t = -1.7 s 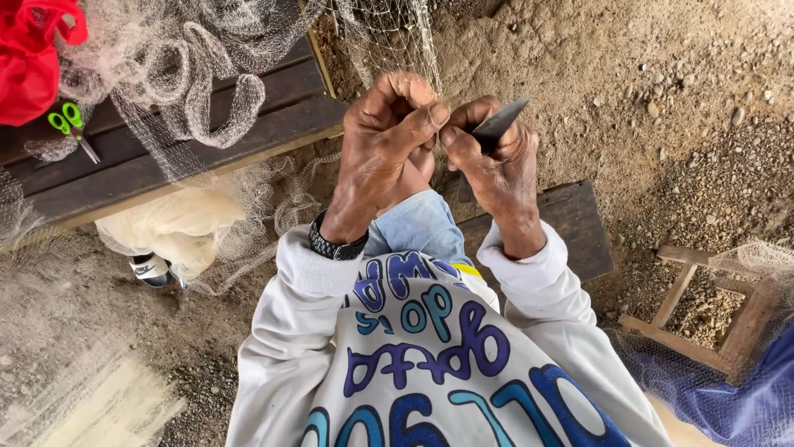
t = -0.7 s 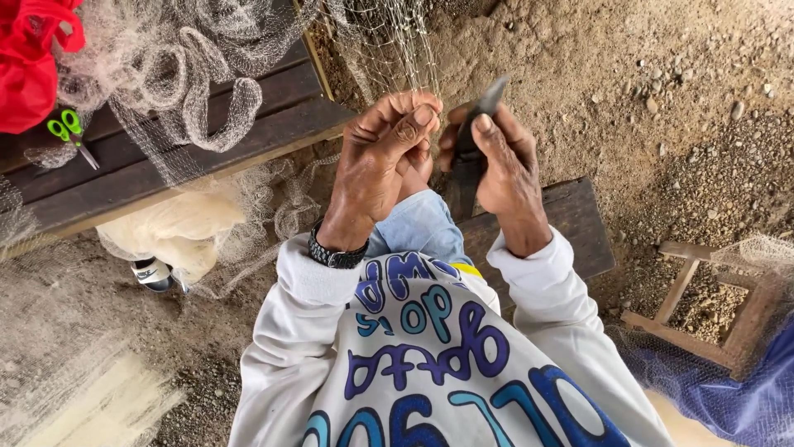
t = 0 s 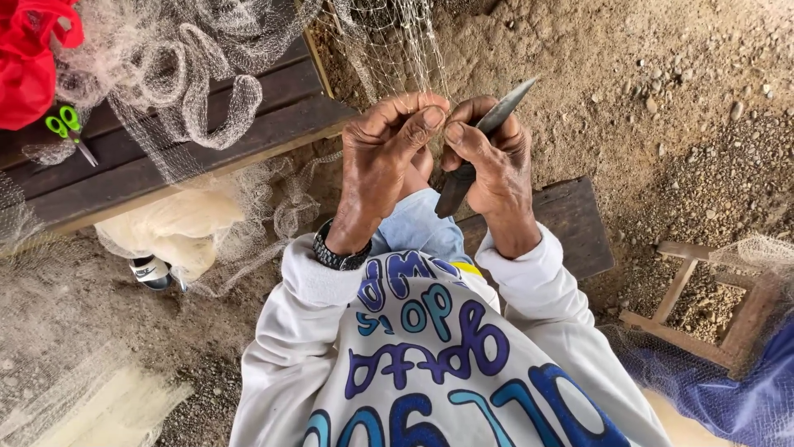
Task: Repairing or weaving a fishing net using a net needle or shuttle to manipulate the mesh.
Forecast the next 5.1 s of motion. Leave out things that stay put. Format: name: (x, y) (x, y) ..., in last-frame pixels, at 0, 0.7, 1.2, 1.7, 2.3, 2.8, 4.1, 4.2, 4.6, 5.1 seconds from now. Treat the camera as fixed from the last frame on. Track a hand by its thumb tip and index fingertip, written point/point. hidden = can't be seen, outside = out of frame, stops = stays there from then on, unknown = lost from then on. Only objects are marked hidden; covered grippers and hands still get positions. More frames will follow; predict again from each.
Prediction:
knife with dark handle: (481, 137) (503, 150) (468, 142) (485, 137) (480, 132) (479, 126) (480, 133) stops
left hand: (441, 118)/(447, 105) (468, 113)/(473, 112) (450, 109)/(453, 121) (460, 110)/(463, 127) (451, 112)/(451, 131) (453, 112)/(452, 131) (468, 115)/(472, 130) (471, 113)/(471, 132) (477, 115)/(474, 134) (481, 117)/(479, 136)
right hand: (448, 129)/(450, 123) (464, 132)/(465, 134) (463, 125)/(453, 121) (494, 130)/(467, 117) (446, 150)/(486, 92) (457, 144)/(471, 107) (472, 120)/(459, 143) (473, 118)/(461, 144) (474, 125)/(462, 142) (474, 119)/(458, 151)

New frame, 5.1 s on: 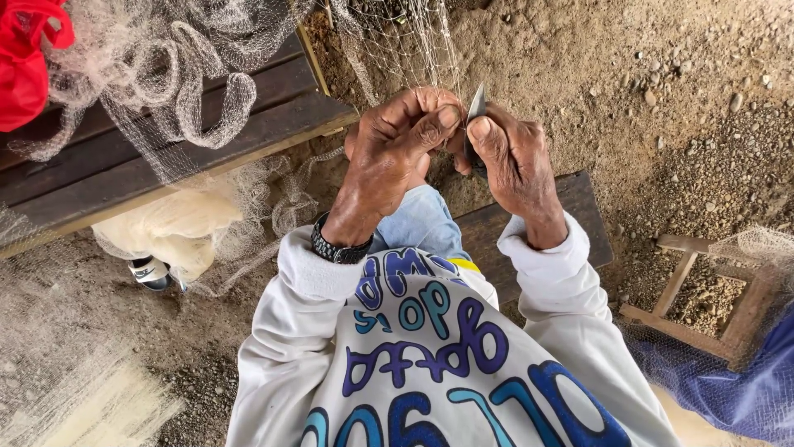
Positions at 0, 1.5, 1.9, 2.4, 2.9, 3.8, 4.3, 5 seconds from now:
knife with dark handle: (474, 130) (497, 109) (504, 120) (500, 129) (460, 139) (476, 112) (472, 121) (473, 123)
white fishing net: (403, 45) (388, 45) (399, 40) (403, 31) (404, 26) (406, 30) (402, 34) (403, 37)
left hand: (474, 113)/(472, 132) (416, 120)/(434, 102) (431, 105)/(444, 100) (448, 98)/(450, 105) (448, 99)/(450, 93) (460, 107)/(460, 110) (452, 105)/(452, 114) (452, 107)/(455, 116)
right hand: (468, 115)/(453, 147) (457, 106)/(457, 100) (467, 107)/(469, 106) (465, 113)/(465, 119) (459, 118)/(450, 128) (480, 117)/(462, 112) (471, 116)/(447, 117) (479, 118)/(451, 139)

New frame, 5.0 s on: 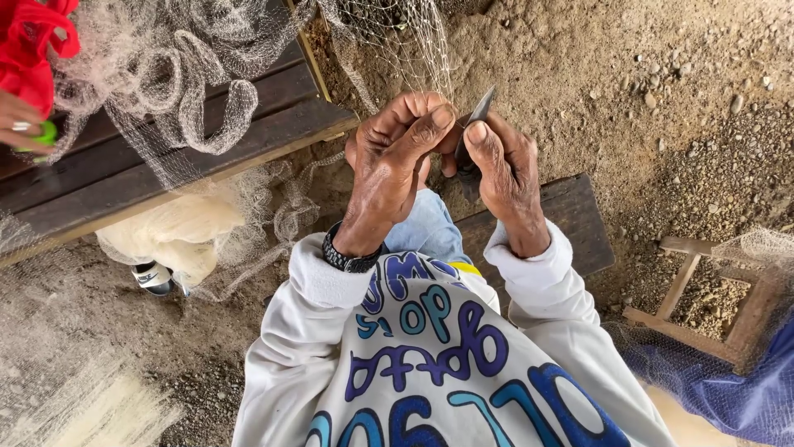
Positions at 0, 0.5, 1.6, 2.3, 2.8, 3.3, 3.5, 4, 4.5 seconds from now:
knife with dark handle: (470, 130) (468, 131) (488, 107) (489, 133) (497, 137) (508, 135) (494, 136) (473, 124) (469, 136)
left hand: (449, 115)/(452, 124) (450, 115)/(453, 123) (425, 115)/(424, 122) (433, 115)/(434, 86) (446, 114)/(441, 129) (449, 112)/(447, 134) (447, 108)/(447, 127) (452, 113)/(454, 128) (460, 114)/(462, 120)
right hand: (476, 126)/(449, 146) (471, 124)/(443, 149) (449, 103)/(451, 97) (453, 124)/(452, 129) (464, 120)/(465, 126) (479, 126)/(482, 129) (480, 147)/(474, 131) (463, 136)/(466, 123) (485, 132)/(465, 156)

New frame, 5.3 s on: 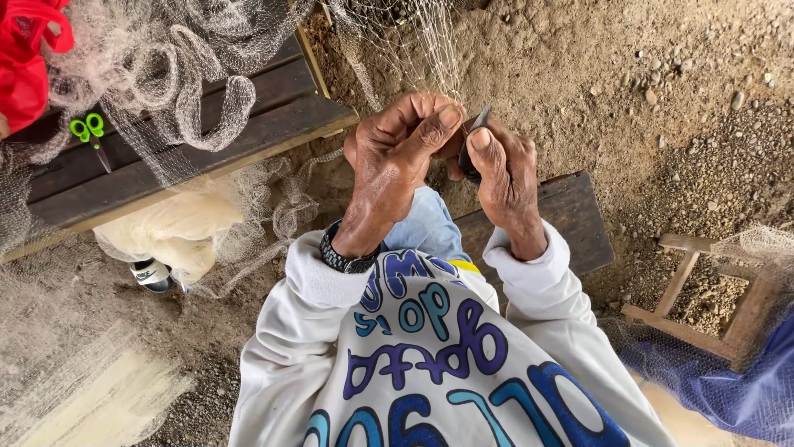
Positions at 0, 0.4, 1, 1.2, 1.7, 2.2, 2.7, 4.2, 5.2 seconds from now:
knife with dark handle: (471, 139) (470, 142) (496, 130) (490, 121) (507, 115) (502, 122) (488, 137) (470, 125) (463, 136)
white fishing net: (407, 47) (408, 48) (398, 47) (394, 46) (402, 48) (407, 43) (394, 37) (398, 48) (397, 50)
left hand: (471, 115)/(469, 132) (470, 117)/(468, 134) (446, 131)/(449, 135) (446, 131)/(449, 131) (423, 111)/(429, 108) (416, 105)/(419, 110) (430, 121)/(424, 100) (436, 128)/(448, 143) (455, 128)/(463, 137)
right hand: (481, 130)/(461, 158) (480, 135)/(459, 158) (494, 125)/(505, 142) (454, 110)/(452, 100) (476, 108)/(472, 108) (463, 114)/(465, 118) (448, 128)/(452, 137) (450, 152)/(457, 120) (474, 131)/(460, 155)

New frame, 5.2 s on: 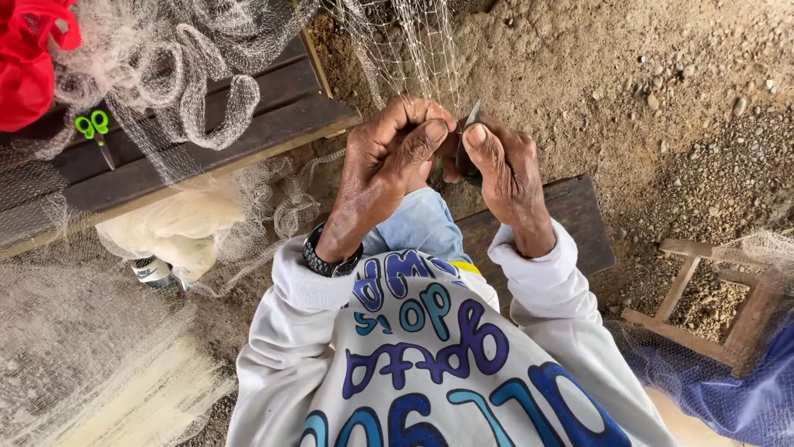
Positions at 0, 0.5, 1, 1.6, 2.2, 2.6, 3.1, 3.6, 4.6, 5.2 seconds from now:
knife with dark handle: (466, 137) (468, 140) (473, 161) (468, 132) (495, 126) (498, 132) (502, 133) (500, 133) (468, 129) (467, 131)
white fishing net: (403, 50) (409, 51) (403, 55) (387, 50) (400, 54) (409, 53) (411, 45) (406, 47) (405, 53) (407, 53)
left hand: (459, 127)/(467, 137) (465, 128)/(469, 146) (475, 134)/(475, 166) (429, 137)/(435, 141) (425, 120)/(429, 132) (425, 117)/(433, 117) (423, 104)/(443, 106) (443, 117)/(440, 137) (440, 125)/(445, 149) (442, 130)/(448, 158)
right hand: (477, 132)/(463, 156) (477, 135)/(463, 163) (481, 144)/(460, 173) (440, 96)/(429, 86) (461, 122)/(463, 124) (460, 124)/(462, 121) (463, 121)/(463, 123) (455, 122)/(461, 125) (452, 155)/(473, 105) (440, 164)/(466, 102)

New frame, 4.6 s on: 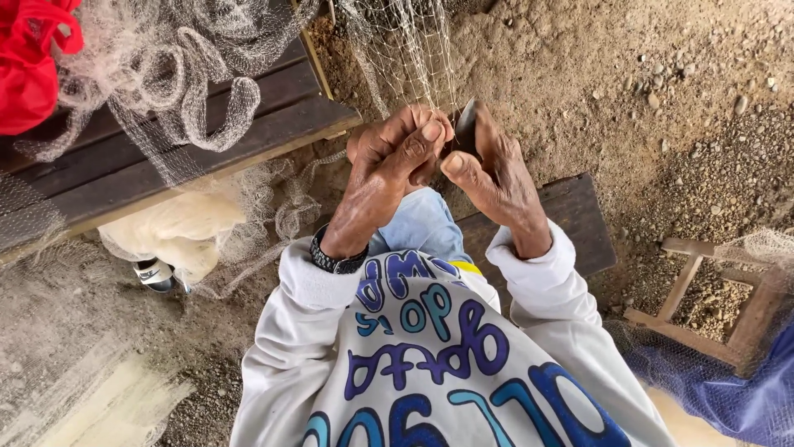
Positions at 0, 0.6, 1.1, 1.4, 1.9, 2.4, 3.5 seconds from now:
knife with dark handle: (466, 128) (465, 130) (464, 129) (467, 132) (465, 142) (467, 146) (470, 149)
left hand: (437, 124)/(442, 148) (439, 129)/(445, 156) (441, 126)/(443, 155) (439, 126)/(444, 151) (451, 119)/(463, 144) (454, 123)/(465, 145) (451, 135)/(457, 151)
right hand: (451, 154)/(471, 104) (439, 163)/(464, 102) (454, 143)/(449, 155) (449, 153)/(455, 132) (466, 136)/(451, 160) (464, 135)/(447, 165) (474, 137)/(481, 177)

